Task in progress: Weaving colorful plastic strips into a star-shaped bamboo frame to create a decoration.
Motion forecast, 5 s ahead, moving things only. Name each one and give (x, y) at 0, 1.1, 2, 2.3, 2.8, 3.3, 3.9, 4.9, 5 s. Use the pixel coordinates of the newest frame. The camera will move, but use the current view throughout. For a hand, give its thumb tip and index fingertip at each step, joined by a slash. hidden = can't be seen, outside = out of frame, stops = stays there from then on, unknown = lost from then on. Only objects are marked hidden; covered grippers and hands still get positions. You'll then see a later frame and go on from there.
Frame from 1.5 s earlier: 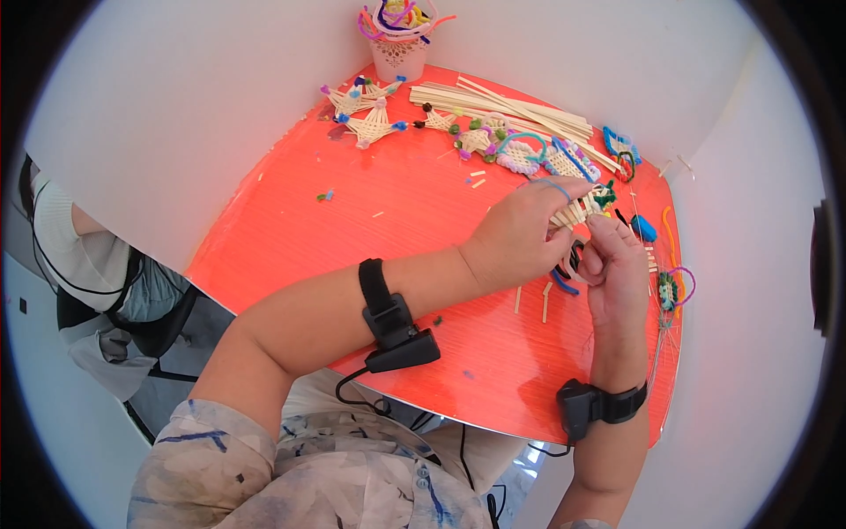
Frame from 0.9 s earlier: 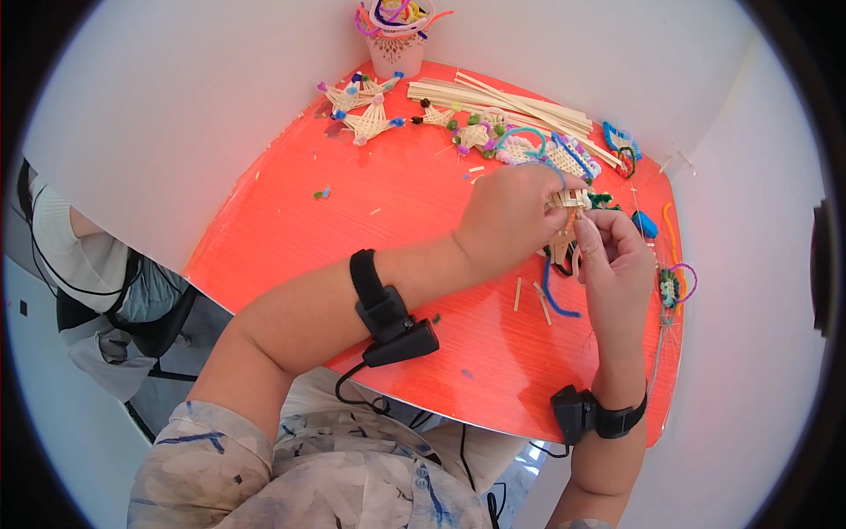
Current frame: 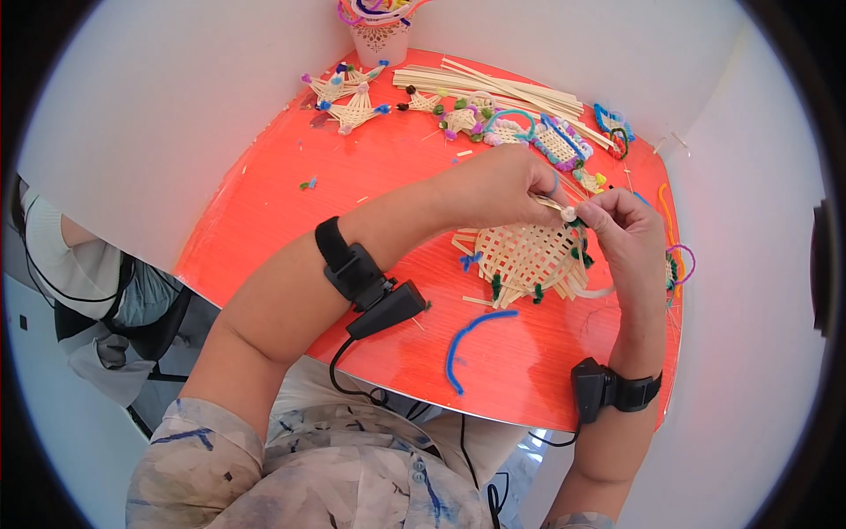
woven bamboo frame: (525, 257) (519, 250) (517, 227) (513, 225) (528, 221) (551, 253) (571, 260) stops
white pipe cleaner: (592, 291) (591, 285) (594, 251) (604, 223) (636, 270) (631, 231) (612, 245) (629, 258) (627, 256)
left hand: (557, 223)/(557, 213) (551, 222)/(550, 211) (543, 185)/(543, 181) (539, 185)/(542, 177) (534, 206)/(553, 199) (547, 231)/(562, 233) (554, 248)/(563, 239) stops
right hand: (581, 204)/(586, 215) (577, 217)/(579, 227) (607, 199)/(591, 179) (614, 207)/(597, 194) (652, 251)/(635, 258) (661, 197)/(647, 193) (616, 225)/(617, 226) (662, 211)/(652, 199) (664, 210)/(652, 201)

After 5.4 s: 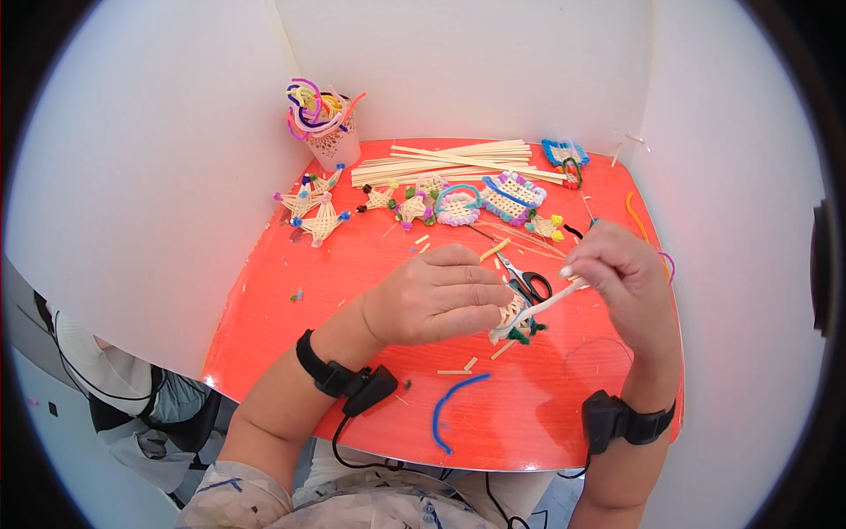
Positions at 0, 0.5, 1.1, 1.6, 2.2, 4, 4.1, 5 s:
woven bamboo frame: (516, 317) (512, 317) (510, 333) (511, 302) (512, 317) (493, 304) (494, 305) (493, 295)
white pipe cleaner: (558, 295) (508, 328) (508, 329) (514, 318) (509, 329) (518, 210) (518, 211) (479, 283)
left hand: (495, 317)/(486, 314) (493, 320)/(495, 314) (497, 322)/(500, 317) (491, 318)/(488, 313) (493, 318)/(499, 309) (498, 252)/(502, 249) stops
right hand: (580, 261)/(578, 261) (529, 306)/(543, 300) (524, 313)/(541, 306) (533, 303)/(552, 299) (530, 305)/(546, 300) (511, 278)/(511, 267) (511, 279)/(511, 266) (491, 315)/(479, 315)

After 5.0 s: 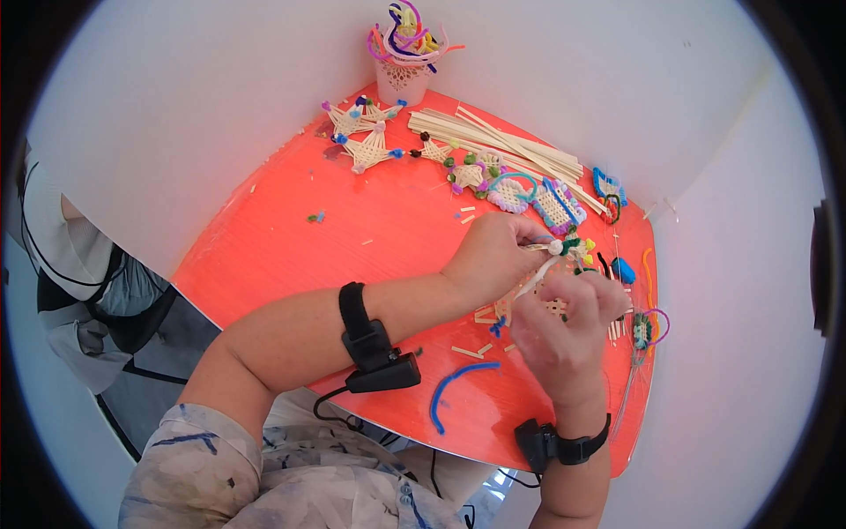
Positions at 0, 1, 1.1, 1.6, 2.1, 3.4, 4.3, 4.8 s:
woven bamboo frame: (529, 291) (538, 267) (538, 265) (549, 271) (546, 274) (512, 296) (533, 307) (520, 325)
white pipe cleaner: (537, 276) (530, 256) (532, 262) (555, 272) (547, 269) (548, 269) (506, 313) (492, 325)
left hand: (554, 253)/(553, 249) (544, 232)/(541, 224) (546, 231)/(544, 220) (543, 267)/(560, 248) (542, 270)/(555, 251) (547, 255)/(539, 251) (540, 286)/(548, 272) (531, 307)/(537, 286)
right hand: (532, 310)/(531, 308) (501, 325)/(519, 301) (538, 286)/(548, 270) (549, 295)/(553, 287) (539, 312)/(546, 294) (542, 298)/(552, 274) (566, 296)/(565, 287) (560, 294)/(557, 295)

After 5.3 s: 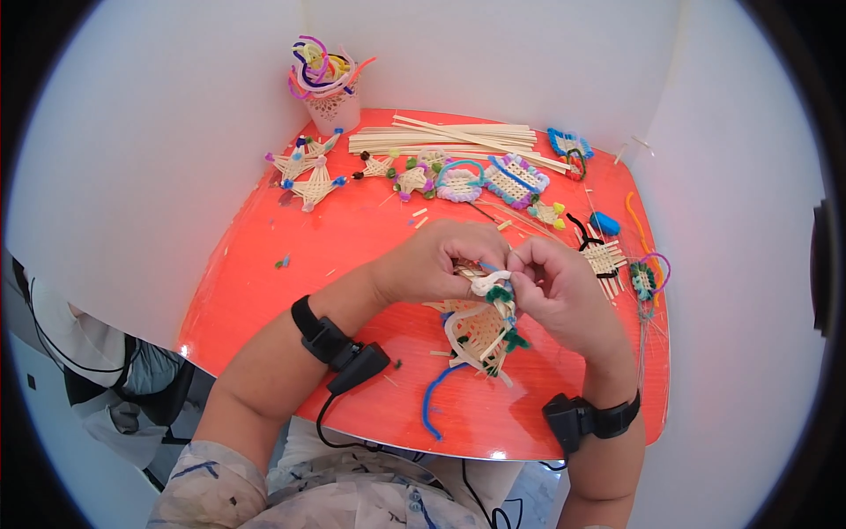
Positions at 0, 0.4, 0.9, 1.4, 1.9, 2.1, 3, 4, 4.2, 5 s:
woven bamboo frame: (478, 324) (475, 313) (479, 312) (476, 313) (480, 328) (486, 331) (472, 285) (483, 279) (471, 276) (465, 283)
white pipe cleaner: (452, 324) (456, 311) (458, 309) (456, 310) (458, 328) (462, 329) (464, 287) (475, 279) (478, 265) (480, 253)
left hand: (490, 299)/(501, 282) (489, 289)/(490, 277) (494, 289)/(495, 275) (497, 284)/(497, 270) (509, 297)/(509, 254) (492, 301)/(516, 258) (494, 249)/(490, 237) (497, 240)/(489, 234) (484, 229)/(477, 223) (487, 233)/(477, 228)
right hand: (510, 280)/(513, 278) (508, 277)/(504, 267) (502, 273)/(503, 271) (506, 268)/(504, 267) (516, 273)/(518, 279) (543, 244)/(535, 258) (648, 219)/(640, 219) (551, 225)/(553, 228) (493, 271)/(509, 257) (478, 301)/(474, 288)

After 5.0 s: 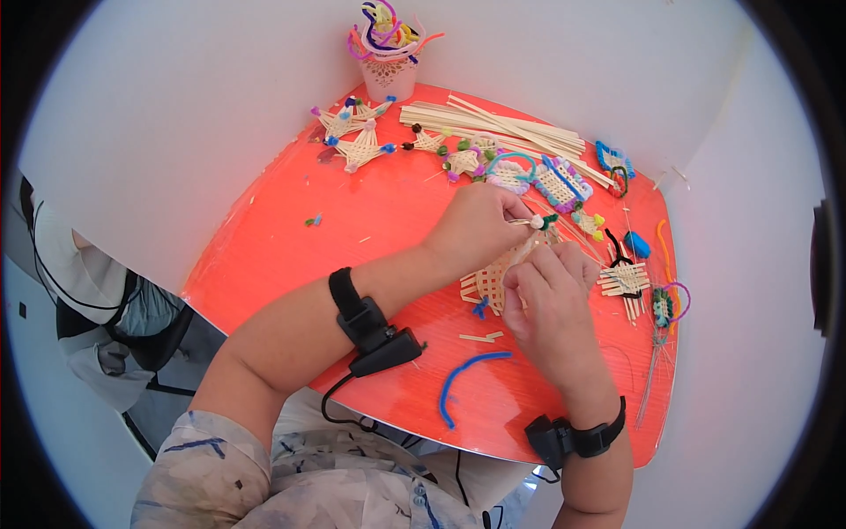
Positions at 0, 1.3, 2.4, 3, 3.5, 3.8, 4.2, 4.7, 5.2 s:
woven bamboo frame: (500, 275) (504, 331) (518, 294) (514, 298) (505, 297) (517, 294) (513, 306) stops
white pipe cleaner: (526, 247) (549, 282) (566, 275) (560, 284) (534, 276) (576, 256) (591, 287) hidden hidden
left hand: (532, 229)/(521, 223) (531, 312)/(530, 302) (534, 262)/(530, 257) (542, 264)/(541, 257) (533, 258)/(527, 254) (535, 265)/(529, 249) (536, 271)/(524, 258) (531, 279)/(529, 253) (528, 284)/(537, 234)
right hand: (514, 295)/(516, 281) (559, 263)/(569, 259) (572, 286)/(587, 284) (566, 299)/(577, 291) (534, 296)/(545, 293) (585, 247)/(592, 258) (563, 265)/(570, 243) (561, 268)/(566, 261) (560, 268)/(564, 261)

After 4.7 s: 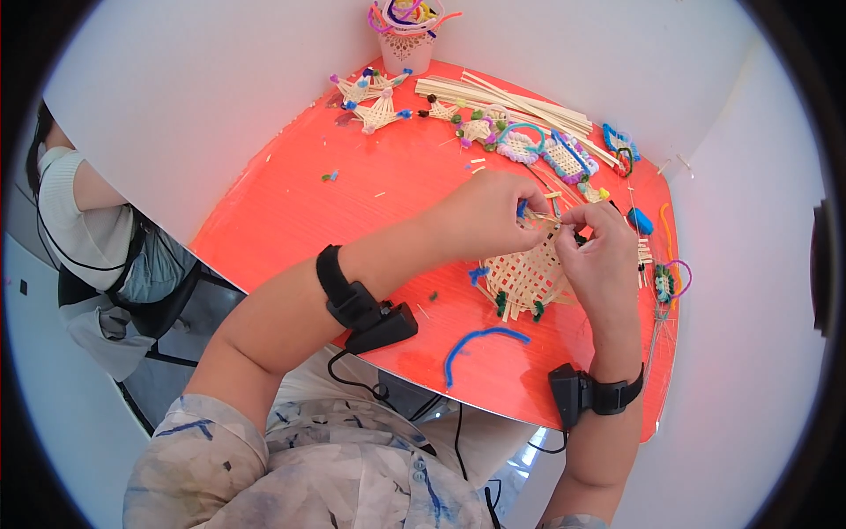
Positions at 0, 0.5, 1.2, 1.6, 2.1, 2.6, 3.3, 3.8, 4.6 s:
woven bamboo frame: (526, 270) (525, 268) (525, 252) (528, 261) (522, 257) (523, 255) (516, 257) (512, 270) (521, 291)
white pipe cleaner: hidden hidden hidden hidden hidden hidden (552, 215) (556, 224) (562, 238)
left hand: (539, 238)/(538, 215) (536, 243)/(546, 196) (519, 215)/(525, 196) (532, 223)/(530, 211) (523, 216)/(522, 205) (521, 211)/(519, 202) (529, 213)/(522, 207) (527, 221)/(526, 214) (543, 259)/(536, 252)
right hand: (569, 229)/(573, 222) (567, 230)/(571, 224) (560, 221)/(554, 214) (561, 221)/(553, 222) (558, 221)/(553, 225) (557, 221)/(552, 223) (557, 216)/(562, 217) (546, 242)/(544, 236) (570, 216)/(578, 211)

